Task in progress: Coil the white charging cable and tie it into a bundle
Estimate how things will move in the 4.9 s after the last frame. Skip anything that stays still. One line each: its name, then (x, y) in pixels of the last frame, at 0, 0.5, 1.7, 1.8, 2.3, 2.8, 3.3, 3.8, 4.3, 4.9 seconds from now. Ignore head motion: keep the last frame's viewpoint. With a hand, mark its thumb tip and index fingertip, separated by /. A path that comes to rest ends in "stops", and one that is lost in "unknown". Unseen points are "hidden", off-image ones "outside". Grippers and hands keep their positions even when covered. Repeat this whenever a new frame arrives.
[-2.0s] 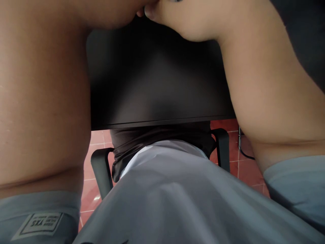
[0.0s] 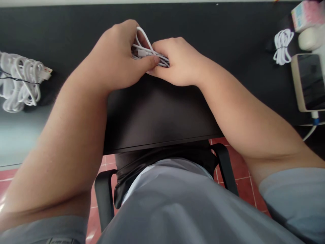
white charging cable: (149, 54) (149, 53) (147, 29) (147, 28) (151, 14) (149, 13) (152, 21) (153, 30) (151, 31) (151, 14)
left hand: (153, 62)/(146, 52) (154, 60)/(146, 54) (158, 25)/(147, 46) (157, 24)/(147, 46) outside/(146, 18) outside/(148, 22) outside/(148, 12) outside/(143, 20) outside/(142, 30) (151, 7)/(150, 29)
right hand: (147, 71)/(161, 69) (147, 70)/(162, 68) (148, 45)/(159, 56) (148, 46)/(158, 52) (149, 32)/(153, 35) (149, 33)/(152, 28) (153, 34)/(152, 25) (151, 43)/(148, 33) (146, 44)/(145, 29) (148, 19)/(152, 23)

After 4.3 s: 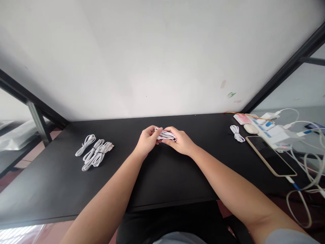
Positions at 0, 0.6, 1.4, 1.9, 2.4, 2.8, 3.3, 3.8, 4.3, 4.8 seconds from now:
white charging cable: (166, 135) (167, 131) (167, 129) (167, 129) (166, 127) (167, 132) (166, 132) (164, 132) stops
right hand: (164, 140)/(163, 133) (166, 134)/(167, 131) (168, 130)/(168, 130) (168, 131)/(167, 130) (166, 132)/(165, 128) (169, 127)/(167, 131) (166, 131)/(167, 129) (165, 134)/(164, 131) (165, 137)/(166, 131) (167, 135)/(160, 129)

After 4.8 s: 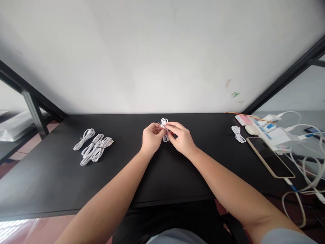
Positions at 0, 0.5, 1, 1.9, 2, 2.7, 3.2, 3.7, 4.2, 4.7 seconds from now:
left hand: (167, 128)/(163, 128) (169, 128)/(165, 129) (170, 129)/(167, 128) (170, 128)/(167, 127) (171, 129)/(169, 126) (168, 124)/(165, 127) (167, 124)/(164, 126) (169, 128)/(166, 126) (170, 131)/(169, 131) (170, 132)/(169, 122)
right hand: (169, 132)/(162, 126) (168, 127)/(169, 123) (169, 128)/(168, 126) (169, 128)/(170, 126) (170, 128)/(171, 125) (167, 131)/(168, 130) (167, 130)/(167, 129) (170, 126)/(170, 126) (170, 127)/(171, 126) (170, 131)/(169, 129)

